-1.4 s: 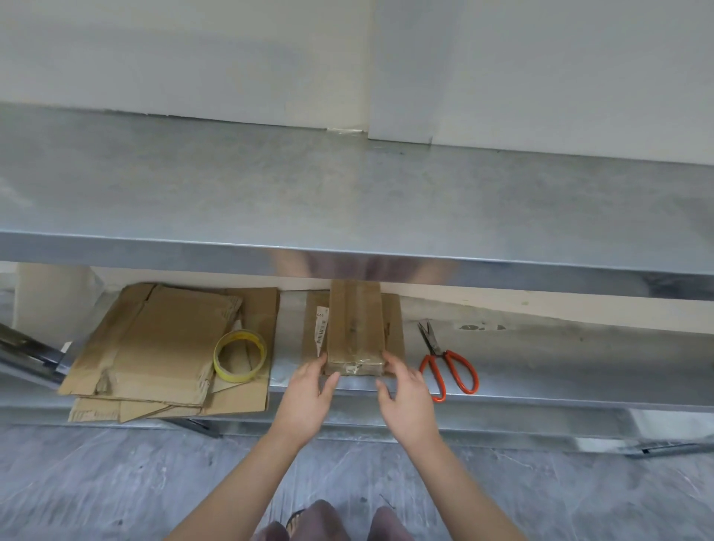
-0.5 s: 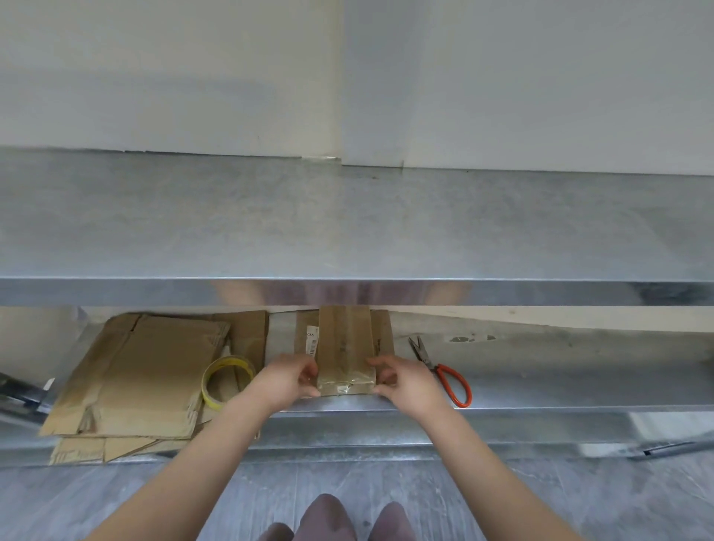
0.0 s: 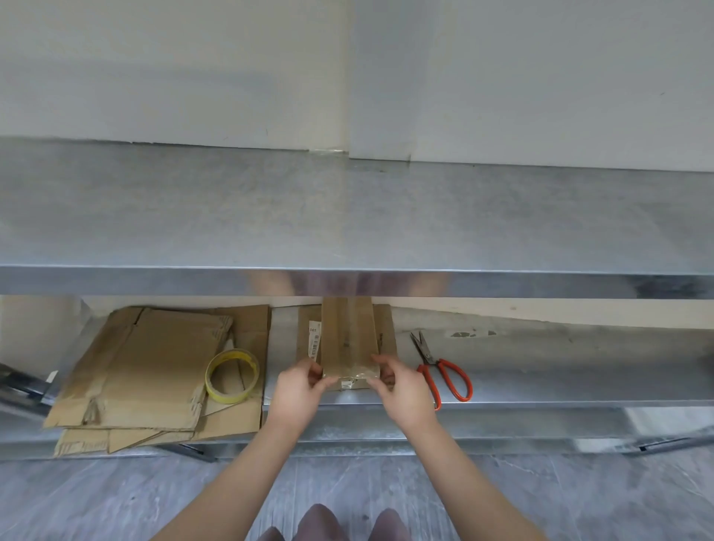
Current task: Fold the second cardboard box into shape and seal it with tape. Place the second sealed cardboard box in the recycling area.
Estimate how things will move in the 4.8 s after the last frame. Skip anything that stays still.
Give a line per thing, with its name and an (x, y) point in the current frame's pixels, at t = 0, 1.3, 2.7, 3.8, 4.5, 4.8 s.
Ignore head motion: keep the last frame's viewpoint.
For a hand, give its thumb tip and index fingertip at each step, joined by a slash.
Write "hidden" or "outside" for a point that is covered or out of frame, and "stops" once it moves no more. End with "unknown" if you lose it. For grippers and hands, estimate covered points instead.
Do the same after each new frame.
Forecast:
small cardboard box with white label: (348, 344) (356, 339) (468, 369) outside outside outside
left hand: (335, 374)/(320, 372) (348, 367)/(322, 330) (394, 394)/(401, 345) outside outside outside
right hand: (368, 377)/(373, 356) (378, 368)/(393, 354) (474, 416)/(495, 397) outside outside outside

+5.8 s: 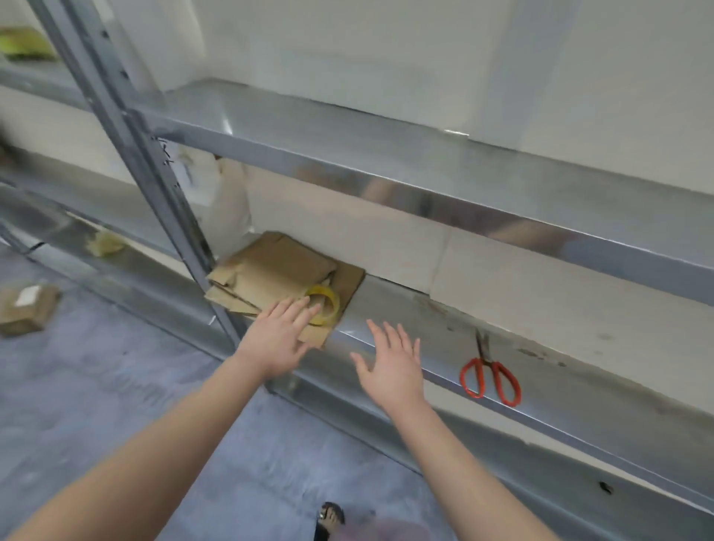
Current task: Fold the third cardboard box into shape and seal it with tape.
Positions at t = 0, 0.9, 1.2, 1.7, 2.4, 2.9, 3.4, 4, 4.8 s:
plain brown cardboard box: (271, 273) (279, 281) (275, 280) (269, 278) (373, 305) (426, 327) (429, 319) (468, 335) (470, 332)
left hand: (318, 336)/(318, 298) (233, 269)/(234, 255) (225, 272)/(224, 252) (215, 264)/(218, 240) (329, 300)/(333, 264) (399, 325)/(382, 280) (403, 315)/(387, 274) (438, 331)/(428, 284) (448, 327)/(443, 291)
right hand: (355, 349)/(370, 316) (266, 295)/(288, 289) (271, 290)/(293, 281) (274, 285)/(297, 272) (396, 338)/(417, 308) (453, 364)/(481, 343) (453, 361)/(470, 351) (488, 375)/(508, 361) (507, 353)/(516, 327)

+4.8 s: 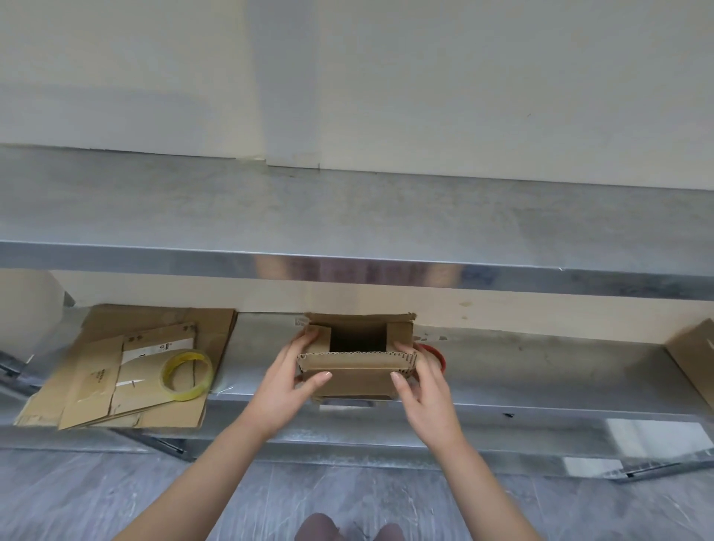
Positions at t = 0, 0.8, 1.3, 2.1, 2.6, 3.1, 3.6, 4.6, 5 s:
plain brown cardboard box: (358, 357) (350, 366) (356, 369) (373, 359) stops
yellowish roll of clear tape: (186, 375) (186, 375) (186, 375) (186, 375) (186, 375) (186, 375) (186, 375) (186, 346) (221, 341)
left hand: (329, 370)/(316, 328) (318, 354)/(317, 338) (334, 367)/(331, 341) (349, 352)/(345, 321) (349, 346)/(347, 310) (231, 381)/(231, 341) (164, 400)/(174, 370) (181, 366)/(181, 362) (219, 350)/(227, 334)
right hand: (393, 371)/(395, 344) (385, 356)/(392, 329) (395, 362)/(400, 346) (409, 347)/(413, 328) (406, 346)/(409, 319) (266, 383)/(266, 347) (218, 402)/(231, 372) (224, 365)/(229, 368) (272, 359)/(273, 362)

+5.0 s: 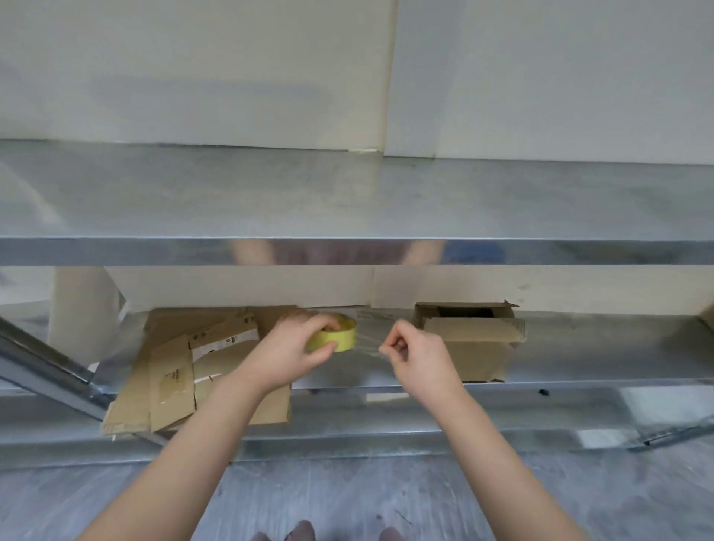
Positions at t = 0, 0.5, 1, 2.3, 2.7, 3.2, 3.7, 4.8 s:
yellowish roll of clear tape: (331, 334) (432, 339) (444, 326) (443, 309) (450, 308) (449, 306) (447, 304) (450, 313)
left hand: (336, 342)/(338, 326) (461, 341)/(447, 329) (473, 321)/(462, 301) (463, 314)/(461, 293) (471, 318)/(468, 299) (471, 316)/(468, 296) (471, 315)/(466, 295) (462, 310)/(455, 296)
right hand: (383, 348)/(389, 350) (508, 344)/(524, 349) (538, 316)/(549, 323) (545, 316)/(551, 319) (514, 326)/(519, 330) (515, 338)/(521, 323) (496, 338)/(510, 310) (503, 334)/(510, 302)

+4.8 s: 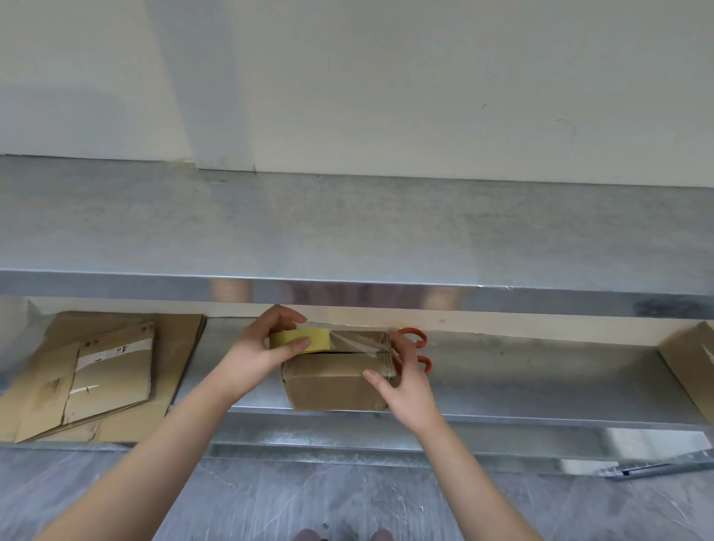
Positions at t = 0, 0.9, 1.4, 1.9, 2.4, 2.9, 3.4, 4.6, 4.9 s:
yellowish roll of clear tape: (300, 340) (254, 360) (235, 370) (245, 378) (233, 376) (239, 369) (250, 368) (237, 361) (229, 368)
red-handled scissors: (408, 349) (408, 349) (408, 349) (408, 349) (408, 349) (408, 349) (408, 349) (397, 418) (256, 451)
left hand: (309, 339)/(304, 323) (274, 365)/(274, 340) (267, 363)/(251, 348) (251, 369)/(249, 352) (251, 375)/(246, 357) (257, 372)/(255, 351) (265, 374)/(263, 353) (253, 364)/(250, 341) (245, 370)/(243, 347)
right hand: (363, 367)/(387, 329) (360, 366)/(378, 338) (354, 366)/(372, 338) (352, 365)/(371, 336) (353, 365)/(373, 336) (392, 374)/(387, 345) (415, 374)/(420, 344) (394, 449)/(414, 438) (222, 472)/(264, 466)

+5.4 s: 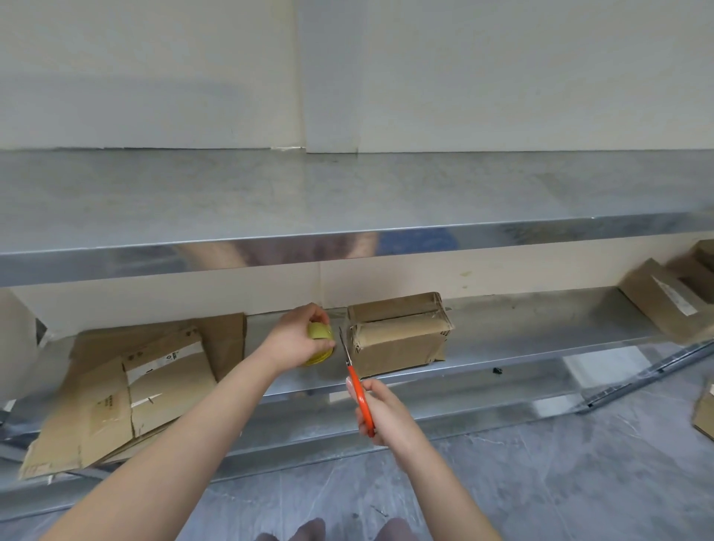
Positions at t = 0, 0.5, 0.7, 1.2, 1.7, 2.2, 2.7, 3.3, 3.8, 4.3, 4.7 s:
yellowish roll of clear tape: (317, 342) (316, 339) (316, 339) (311, 329) (312, 342) (318, 351) (316, 354) (310, 349) (260, 336) (281, 335) (292, 344)
red-handled scissors: (354, 376) (351, 376) (353, 374) (358, 384) (463, 361) (465, 334) (471, 337) stops
left hand: (334, 342)/(327, 322) (333, 340)/(327, 322) (332, 339)/(326, 322) (327, 331)/(320, 312) (328, 340)/(322, 319) (333, 348)/(325, 328) (332, 349)/(322, 331) (325, 345)/(318, 325) (274, 340)/(273, 326) (294, 337)/(293, 326) (305, 349)/(309, 332)
right hand: (346, 378)/(349, 396) (346, 381)/(353, 393) (347, 377)/(356, 394) (346, 389)/(358, 400) (456, 365)/(465, 353) (467, 354)/(479, 340) (418, 312)/(422, 281) (413, 347)/(417, 312) (408, 338)/(416, 307) (406, 335)/(409, 307) (312, 356)/(317, 334)

